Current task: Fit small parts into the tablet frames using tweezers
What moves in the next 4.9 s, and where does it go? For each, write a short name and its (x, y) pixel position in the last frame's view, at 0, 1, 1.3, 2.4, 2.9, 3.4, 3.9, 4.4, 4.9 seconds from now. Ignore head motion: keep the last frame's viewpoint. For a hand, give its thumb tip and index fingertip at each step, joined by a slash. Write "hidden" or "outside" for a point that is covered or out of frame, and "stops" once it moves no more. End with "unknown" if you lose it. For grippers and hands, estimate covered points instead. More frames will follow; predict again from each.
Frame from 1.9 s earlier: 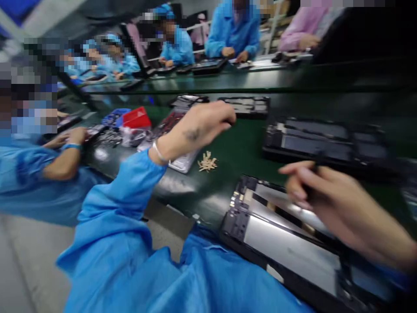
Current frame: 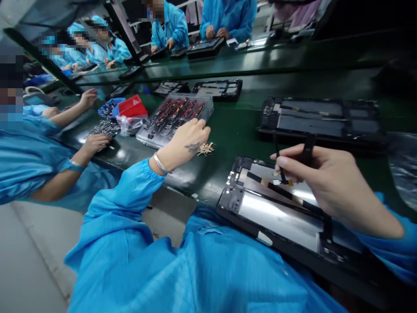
black tweezers: (308, 152) (374, 119) (374, 123) hidden (358, 141) (339, 136) (335, 156) (335, 187) (332, 183)
thin black flex cable: (278, 158) (320, 126) (320, 129) hidden (286, 166) (300, 121) (286, 142) (298, 180) (297, 179)
left hand: (205, 139)/(209, 141) (321, 129)/(318, 117) (316, 122)/(308, 125) (195, 203)/(199, 200) (247, 183)/(245, 169) (294, 135)/(302, 132) (292, 149)/(294, 158) (272, 169)/(276, 170) (275, 177)/(279, 175)
right hand: (273, 159)/(275, 160) (322, 126)/(318, 136) (320, 129)/(318, 141) unknown

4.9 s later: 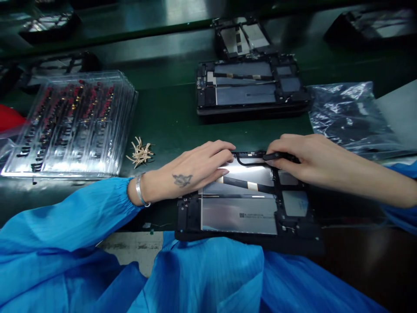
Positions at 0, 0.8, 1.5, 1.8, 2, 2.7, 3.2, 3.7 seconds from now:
black tweezers: (277, 156) (276, 156) (284, 154) (303, 146) (288, 153) (278, 155) stops
left hand: (228, 173)/(232, 166) (229, 173)/(231, 169) (223, 172)/(233, 162) (220, 171)/(230, 162) (220, 167)/(227, 158) (226, 173)/(230, 167) (226, 171)/(227, 168) (228, 172)/(235, 164)
right hand: (267, 160)/(268, 164) (268, 159)/(266, 163) (265, 159)/(268, 163) (273, 154)/(277, 161) (265, 158)/(270, 163) (267, 160)/(269, 163) (265, 160)/(268, 164) (266, 159)/(273, 163)

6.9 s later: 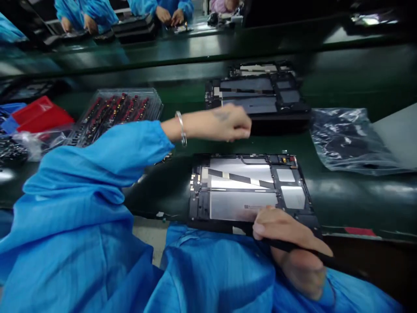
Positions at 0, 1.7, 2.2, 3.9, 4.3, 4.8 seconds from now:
black tweezers: (293, 247) (374, 199) (343, 189) outside (370, 229) (358, 220)
black tablet frame with silver panel: (249, 190) (306, 155) (280, 167) (378, 109) (311, 150) (298, 154)
left hand: (251, 135)/(243, 144) (258, 130)/(232, 156) (240, 137)/(229, 155) (271, 119)/(238, 134) (264, 118)/(240, 140) (253, 121)/(239, 140)
right hand: (310, 264)/(257, 233) (331, 172)/(331, 155) (308, 172)/(301, 157) (360, 186)/(373, 153) (330, 194)/(339, 163) (322, 191)/(329, 162)

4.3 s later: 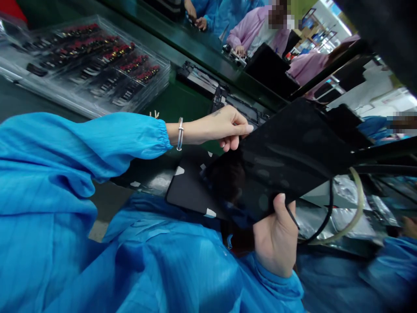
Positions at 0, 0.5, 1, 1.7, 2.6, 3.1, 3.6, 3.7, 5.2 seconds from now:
black tweezers: (291, 216) (286, 211) (331, 221) (245, 211) (314, 215) (316, 160) (293, 149) (287, 149) (308, 199)
black tablet frame with silver panel: (280, 161) (270, 163) (329, 123) (232, 188) (290, 99) (266, 94) (250, 91) stops
black foam pad: (205, 187) (205, 187) (205, 187) (225, 217) (249, 119) hidden hidden hidden hidden
black tablet frame on foam pad: (241, 107) (241, 107) (241, 107) (241, 107) (241, 107) (241, 107) (241, 107) (264, 117) (238, 184)
left hand: (262, 130)/(241, 139) (251, 131)/(237, 140) (266, 122)/(251, 131) (198, 142)/(194, 142) (238, 66)/(235, 42) unknown
right hand: (278, 193)/(285, 176) (274, 191)/(280, 175) (296, 194)/(323, 171) (235, 214)/(224, 201) (284, 202)/(320, 188) (313, 150)/(301, 144) (292, 140)/(283, 135) (285, 140)/(278, 135) (295, 192)/(292, 189)

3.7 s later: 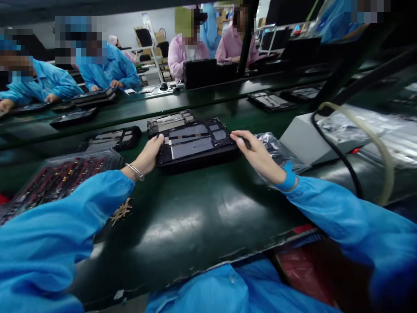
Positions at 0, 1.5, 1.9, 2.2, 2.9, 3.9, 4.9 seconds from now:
black tweezers: (246, 142) (315, 170) (311, 171) (312, 171) (312, 175) hidden (290, 175)
black tablet frame on foam pad: (194, 142) (216, 220) stops
right hand: (235, 138)/(231, 134) (295, 172)/(291, 169) (293, 171)/(289, 168) (293, 171)/(290, 167) (291, 176)/(287, 172) outside (248, 170)/(242, 174)

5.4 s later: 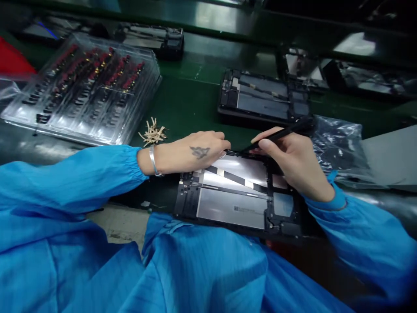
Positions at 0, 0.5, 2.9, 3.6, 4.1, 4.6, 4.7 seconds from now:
black tweezers: (277, 135) (274, 136) (231, 139) (248, 129) (244, 130) (245, 136) (246, 137)
thin black flex cable: hidden hidden (202, 147) (229, 127) (216, 110) (217, 126) (216, 126)
black tablet frame on foam pad: (303, 68) (303, 68) (303, 68) (303, 68) (284, 56) (265, 45) (264, 81)
left hand: (225, 153)/(224, 155) (222, 153)/(223, 156) (189, 107)/(197, 111) (213, 53)/(209, 56) unknown
right hand: (257, 140)/(253, 144) (253, 142)/(251, 143) (227, 126)/(221, 147) (227, 132)/(223, 143) (222, 139)/(224, 136) (223, 142)/(221, 144) (222, 144)/(223, 147)

